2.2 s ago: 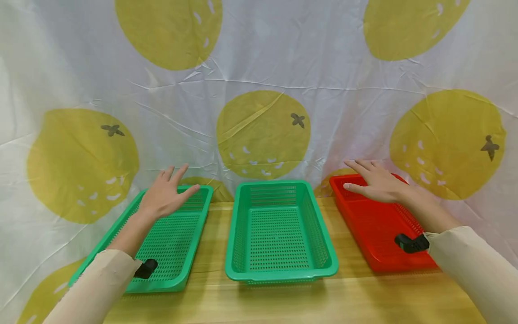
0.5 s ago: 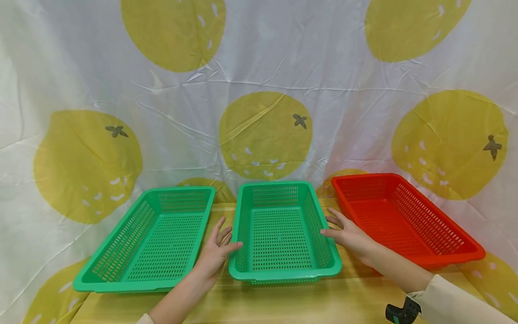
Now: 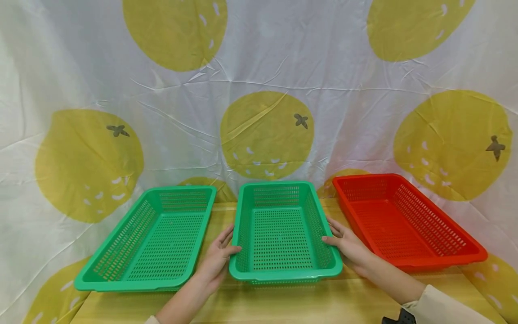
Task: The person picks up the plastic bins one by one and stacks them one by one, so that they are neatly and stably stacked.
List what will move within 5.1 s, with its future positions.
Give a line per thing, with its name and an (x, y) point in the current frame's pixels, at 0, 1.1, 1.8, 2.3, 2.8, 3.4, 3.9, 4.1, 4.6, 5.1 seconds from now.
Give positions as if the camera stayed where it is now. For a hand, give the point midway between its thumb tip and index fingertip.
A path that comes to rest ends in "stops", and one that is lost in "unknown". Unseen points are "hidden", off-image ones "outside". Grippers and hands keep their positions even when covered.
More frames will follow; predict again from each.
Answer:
green plastic basket: (282, 232) (282, 226) (276, 216) (266, 210) (250, 205) (234, 198) (220, 193) (213, 195) (200, 198) (183, 200)
left hand: (232, 237) (230, 231) (221, 219) (209, 213) (192, 205) (176, 198) (164, 192) (157, 193) (141, 196) (124, 195)
right hand: (320, 226) (322, 221) (316, 208) (307, 202) (292, 197) (275, 188) (261, 184) (255, 186) (242, 192) (223, 194)

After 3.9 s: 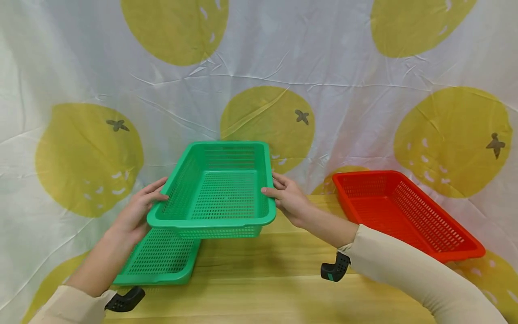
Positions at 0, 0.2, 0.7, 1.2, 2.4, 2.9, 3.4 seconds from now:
green plastic basket: (220, 189) (213, 191) (200, 194) (183, 196) (153, 204) (152, 209) (154, 217)
left hand: (164, 188) (157, 189) (141, 191) (124, 191) (89, 202) (90, 210) (93, 219)
right hand: (261, 180) (255, 182) (242, 188) (223, 190) (193, 199) (192, 206) (192, 213)

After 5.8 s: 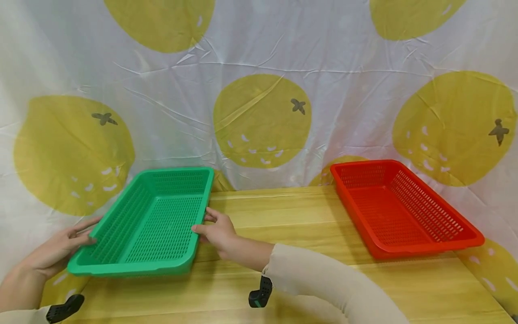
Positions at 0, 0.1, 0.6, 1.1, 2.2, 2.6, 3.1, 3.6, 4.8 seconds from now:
green plastic basket: (153, 221) (154, 219) (159, 217) (174, 209) (222, 207) (239, 208) (257, 212) (263, 216) (267, 219)
green plastic basket: (150, 229) (151, 228) (155, 226) (171, 218) (222, 216) (238, 218) (257, 222) (263, 226) (267, 228)
right hand: (193, 218) (194, 216) (201, 211) (219, 202) (265, 198) (284, 199) (300, 203) (306, 208) (308, 214)

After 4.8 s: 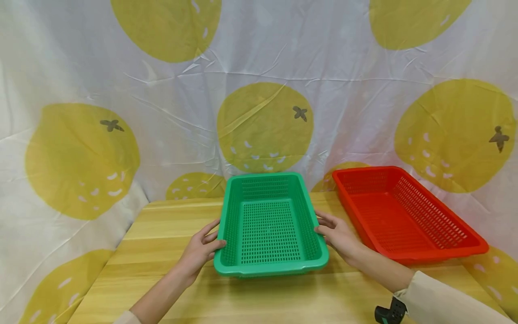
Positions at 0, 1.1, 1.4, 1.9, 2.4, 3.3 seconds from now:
left hand: (218, 231) (215, 219) (217, 210) (232, 200) (254, 190) (313, 182)
right hand: (310, 220) (315, 211) (319, 204) (330, 193) (349, 180) (394, 164)

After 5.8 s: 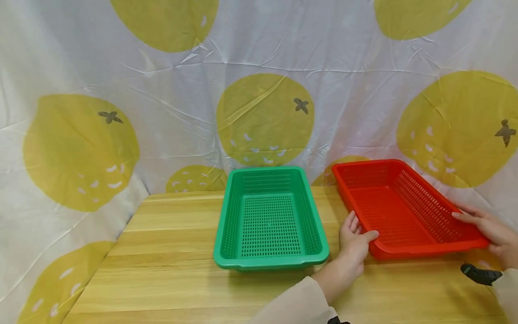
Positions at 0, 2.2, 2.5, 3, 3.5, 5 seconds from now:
red plastic basket: (401, 208) (391, 188) (385, 184) (362, 181) (356, 179) (306, 186)
left hand: (362, 222) (349, 195) (337, 191) (314, 188) (304, 184) (248, 192)

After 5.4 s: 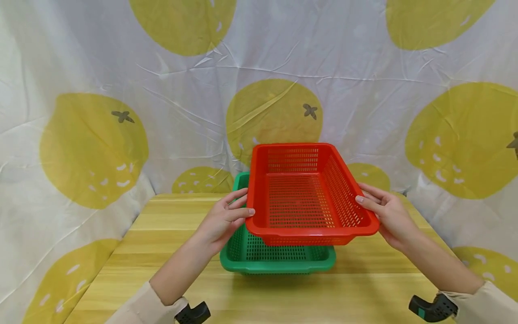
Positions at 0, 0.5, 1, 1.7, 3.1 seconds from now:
red plastic basket: (304, 193) (294, 193) (285, 198) (282, 207) (277, 218)
left hand: (245, 200) (233, 200) (225, 205) (225, 212) (223, 226)
right hand: (354, 191) (343, 190) (333, 195) (327, 204) (320, 218)

